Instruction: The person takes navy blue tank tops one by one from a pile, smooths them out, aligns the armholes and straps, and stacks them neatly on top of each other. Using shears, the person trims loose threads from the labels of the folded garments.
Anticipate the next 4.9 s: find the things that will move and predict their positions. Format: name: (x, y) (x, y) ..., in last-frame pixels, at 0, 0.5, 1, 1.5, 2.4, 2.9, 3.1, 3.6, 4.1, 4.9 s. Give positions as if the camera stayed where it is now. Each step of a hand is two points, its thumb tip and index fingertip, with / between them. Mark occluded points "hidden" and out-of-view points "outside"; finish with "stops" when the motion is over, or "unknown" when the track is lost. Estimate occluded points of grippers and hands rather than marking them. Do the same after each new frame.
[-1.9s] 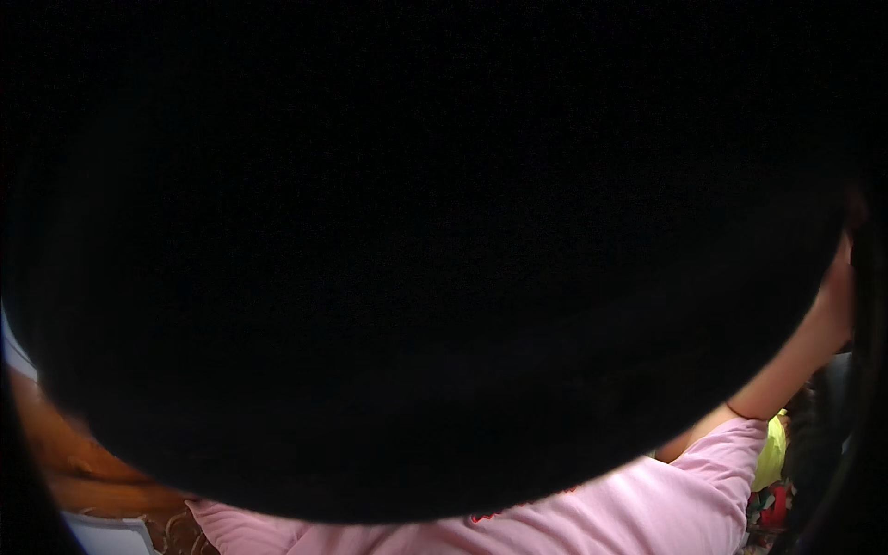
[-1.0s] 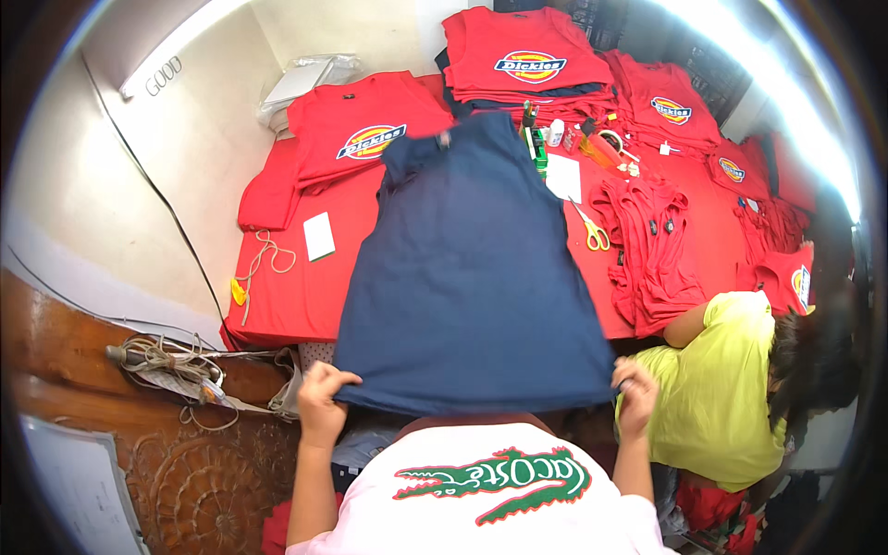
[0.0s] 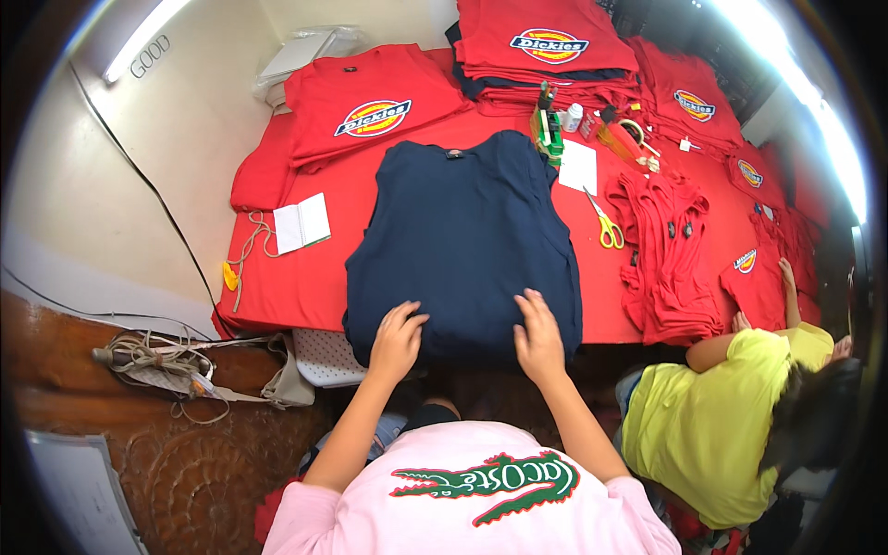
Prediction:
navy blue tank top: (462, 250) (463, 244) (458, 236) (484, 301) (469, 257) (466, 250) (464, 253) (460, 249) (450, 229) (454, 219)
stack of navy blue tank tops: (465, 243) (465, 243) (465, 243) (465, 243) (465, 243) (465, 243) (466, 258) (461, 248) (444, 260) (452, 252)
left hand: (419, 330)/(424, 317) (445, 220)/(429, 183) (420, 149)/(408, 137) (455, 267)/(454, 242) (447, 234)/(459, 202) (361, 210)/(353, 212) (366, 283)/(359, 279) (379, 281)/(373, 274) (367, 142)/(362, 147) (407, 299)/(409, 278)
right hand: (520, 328)/(522, 298) (480, 204)/(496, 172) (505, 160)/(533, 141) (543, 200)/(544, 191) (489, 221)/(502, 189) (567, 214)/(583, 206) (554, 284)/(572, 284) (534, 284)/(542, 273) (536, 155)/(556, 154) (607, 253)/(615, 246)

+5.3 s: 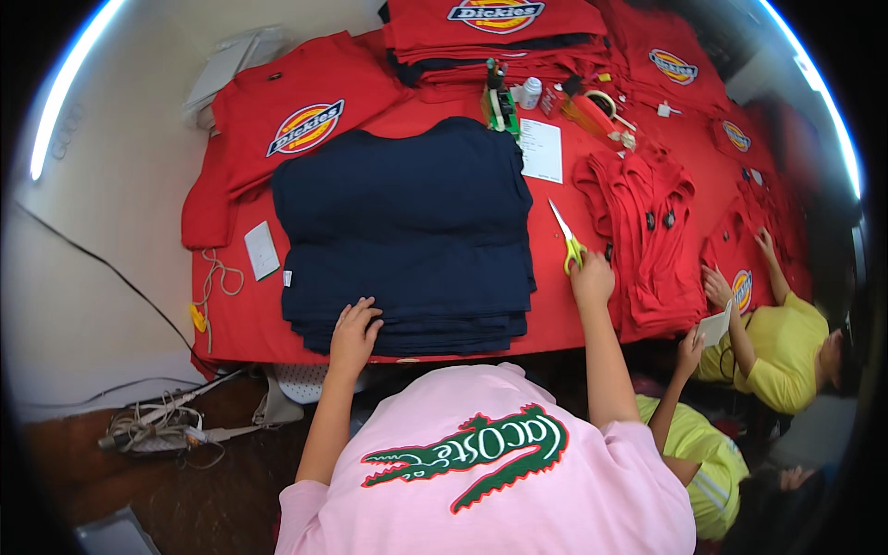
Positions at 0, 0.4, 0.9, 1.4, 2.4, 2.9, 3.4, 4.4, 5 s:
navy blue tank top: (405, 229) (401, 230) (395, 240) (409, 238) (397, 229) (397, 231) (391, 230) (383, 231) (382, 229)
yellow-handled scissors: (570, 241) (572, 235) (492, 249) (500, 260) (445, 302) (446, 312) (434, 308) (408, 310) (396, 308)
left hand: (379, 321)/(378, 313) (387, 312)/(386, 309) (320, 289)/(316, 286) (430, 314)/(430, 305) (419, 305)/(384, 273) (409, 313)/(369, 286) (411, 315)/(366, 287) (393, 315)/(344, 294) (383, 315)/(338, 295)
right hand: (574, 262)/(584, 257) (580, 257)/(573, 251) (507, 279)/(499, 276) (516, 286)/(516, 281) (480, 320)/(477, 296) (481, 327)/(481, 313) (470, 323)/(469, 308) (447, 320)/(448, 306) (435, 318)/(435, 306)

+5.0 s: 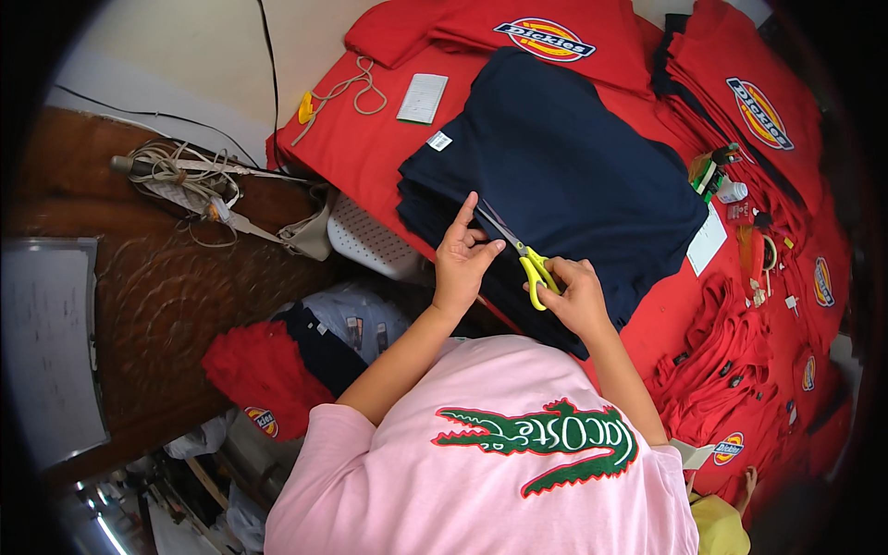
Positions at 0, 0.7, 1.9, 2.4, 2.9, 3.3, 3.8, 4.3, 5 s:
navy blue tank top: (562, 178) (560, 182) (557, 181) (555, 175) (562, 177) (558, 187) (561, 192) (552, 191) (604, 142)
yellow-handled scissors: (524, 253) (595, 233) (503, 226) (487, 214) (483, 214) (533, 204) (629, 298) (609, 333) (763, 273)
left hand: (501, 246)/(475, 194) (445, 236)/(442, 230) (456, 192)/(452, 160) (450, 197)/(438, 151) (446, 191)/(425, 146) (467, 244)/(472, 205) (411, 211)/(406, 199) (385, 155)/(386, 149) (460, 32)/(458, 21)
right hand: (538, 286)/(545, 275) (578, 265)/(583, 265) (508, 261)/(526, 246) (495, 247)/(512, 230) (495, 248)/(508, 235) (530, 239)/(535, 233) (603, 316)/(608, 310) (593, 336)/(609, 329) (744, 262)/(758, 257)

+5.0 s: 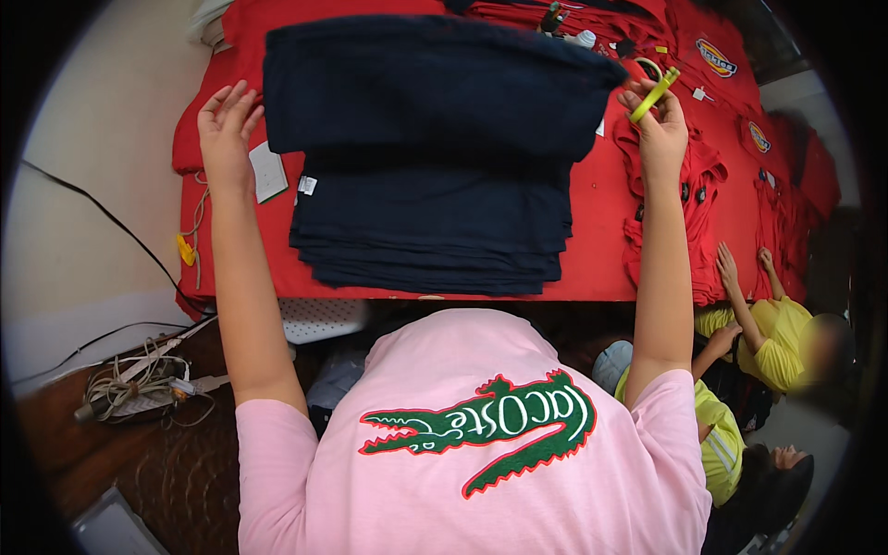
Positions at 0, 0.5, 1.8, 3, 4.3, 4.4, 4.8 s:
navy blue tank top: (433, 208) (433, 208) (446, 202) (451, 195) stops
yellow-handled scissors: (656, 92) (585, 227) (545, 233) (532, 237) (526, 236) (526, 236) (535, 239)
left hand: (246, 100)/(240, 92) (438, 268)/(438, 260) (482, 216)/(472, 195) (491, 219)/(479, 184) (507, 224)/(491, 175) (506, 222)/(489, 175) (501, 215)/(483, 175)
right hand: (633, 96)/(641, 82) (575, 243)/(575, 241) (556, 265)/(566, 258) (548, 268)/(560, 253) (540, 271)/(558, 264) (541, 271)/(557, 265) (547, 269)/(561, 261)

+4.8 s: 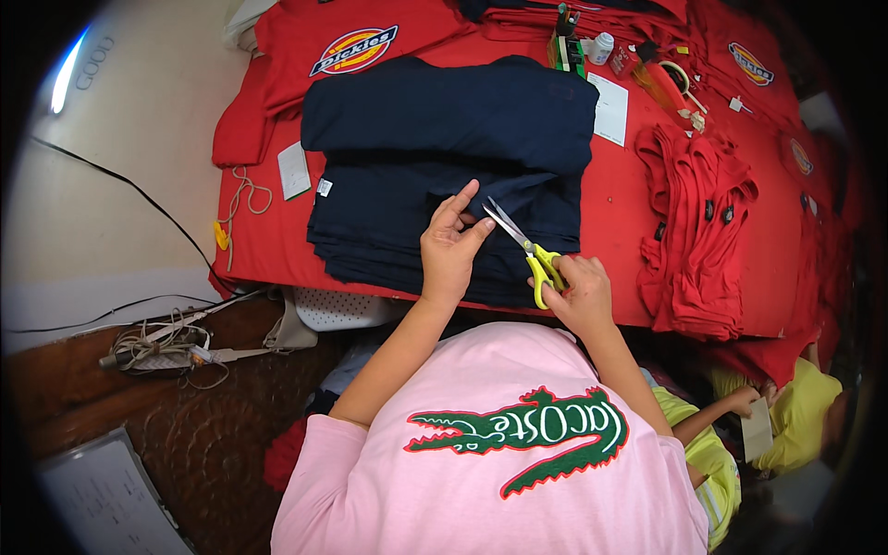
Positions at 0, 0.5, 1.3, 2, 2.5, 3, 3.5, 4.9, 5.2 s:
yellow-handled scissors: (531, 251) (536, 251) (525, 246) (523, 251) (522, 251) (519, 252) (524, 257) (597, 237) (596, 240)
left hand: (492, 224)/(476, 184) (492, 226)/(475, 187) (498, 236)/(476, 184) (494, 233)/(474, 185) (493, 239)/(470, 187) (494, 240)/(471, 188) (491, 232)/(467, 185) (325, 232)/(316, 219) (347, 229)/(312, 203)
right hand: (541, 283)/(556, 276) (542, 285)/(557, 278) (532, 288)/(552, 278) (528, 292)/(549, 279) (529, 291)/(547, 285) (525, 293)/(549, 286) (530, 294)/(546, 287) (568, 268)/(578, 261) (574, 270)/(587, 265)

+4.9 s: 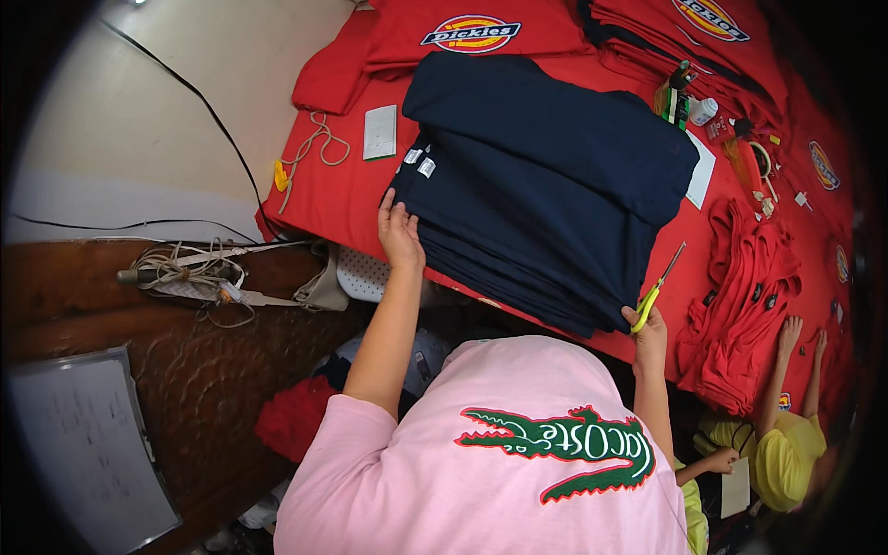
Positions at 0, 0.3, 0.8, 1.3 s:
navy blue tank top: (516, 215) (522, 213) (529, 195) (521, 190)
yellow-handled scissors: (658, 287) (655, 290) (525, 229) (510, 213)
left hand: (401, 203)/(394, 186) (436, 208)/(405, 170) (474, 199)/(457, 159) (474, 199)/(430, 140)
right hand: (624, 308)/(634, 304) (628, 311)/(640, 310) (536, 266)/(552, 248) (520, 249)/(541, 235)

